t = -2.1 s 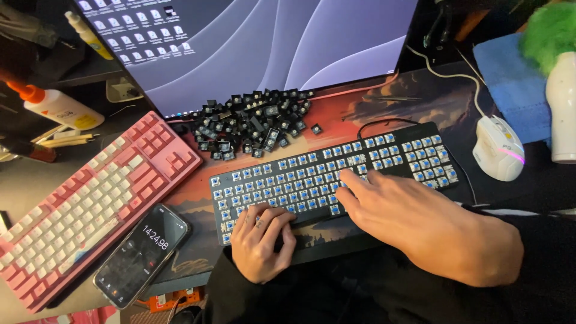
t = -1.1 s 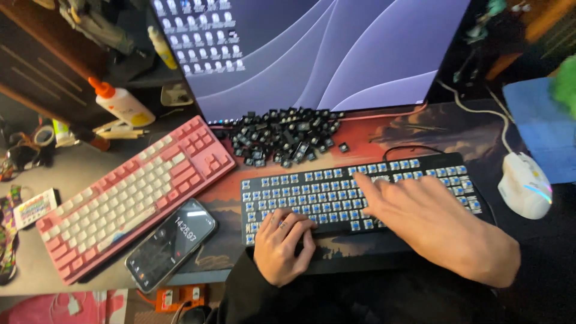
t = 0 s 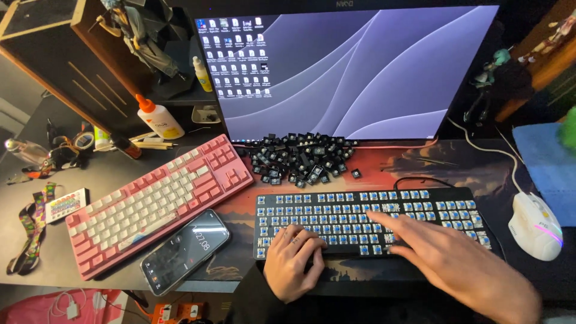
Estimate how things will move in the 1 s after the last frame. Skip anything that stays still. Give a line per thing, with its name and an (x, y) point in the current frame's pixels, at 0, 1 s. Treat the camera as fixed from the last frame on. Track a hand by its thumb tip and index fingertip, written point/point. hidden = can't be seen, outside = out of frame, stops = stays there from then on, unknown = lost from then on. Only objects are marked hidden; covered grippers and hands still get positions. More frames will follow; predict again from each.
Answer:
right hand: (393, 259)/(366, 212) (406, 235)/(385, 238)

